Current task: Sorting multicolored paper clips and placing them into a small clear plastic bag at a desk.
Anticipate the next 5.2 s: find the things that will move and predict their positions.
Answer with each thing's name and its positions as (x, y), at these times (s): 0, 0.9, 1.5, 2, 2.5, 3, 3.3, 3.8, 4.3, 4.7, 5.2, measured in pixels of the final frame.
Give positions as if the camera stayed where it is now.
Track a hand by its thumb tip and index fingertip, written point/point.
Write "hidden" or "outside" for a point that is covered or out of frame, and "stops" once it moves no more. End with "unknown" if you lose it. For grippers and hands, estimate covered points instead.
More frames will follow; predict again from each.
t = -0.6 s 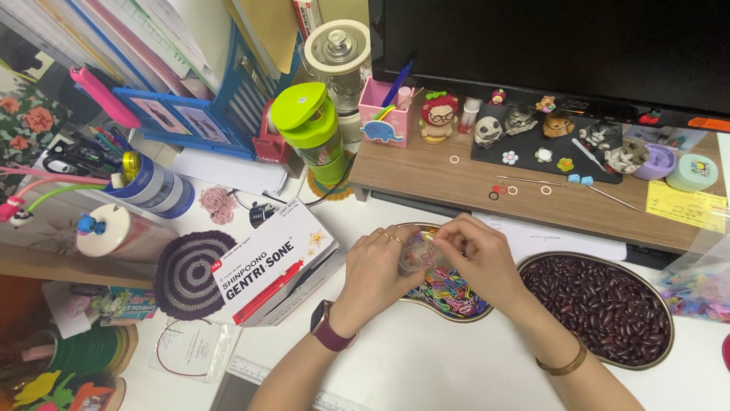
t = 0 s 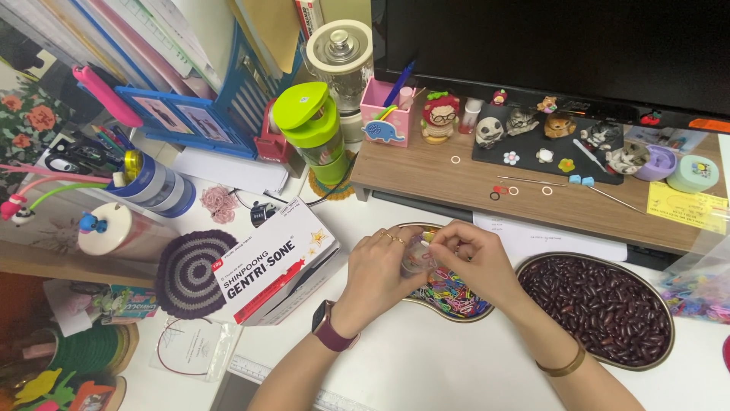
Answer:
right hand: (433, 251)/(432, 247) (455, 283)/(463, 277) (456, 258)/(450, 248) (453, 273)/(453, 272) (435, 240)/(430, 232) (444, 275)/(444, 272) (453, 258)/(453, 257) (425, 258)/(417, 246) (437, 300)/(441, 267) (437, 277)/(438, 278) (424, 262)/(422, 249)

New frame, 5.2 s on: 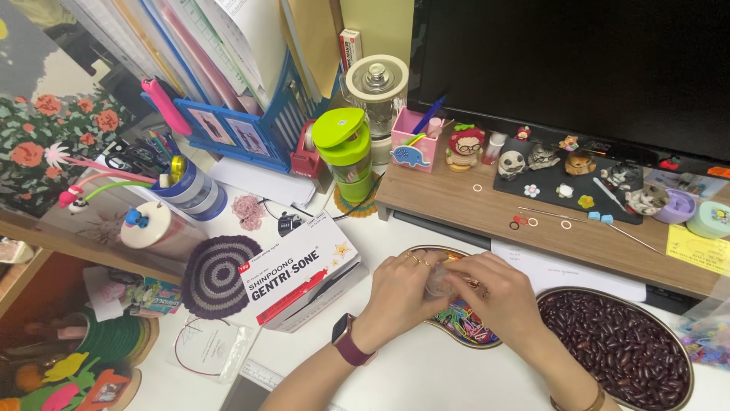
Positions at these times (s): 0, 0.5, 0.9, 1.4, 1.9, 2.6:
right hand: (450, 282)/(449, 269) (478, 337)/(485, 311) (467, 303)/(471, 306) (452, 287)/(449, 275) (445, 318)/(450, 280) (464, 281)/(467, 279)

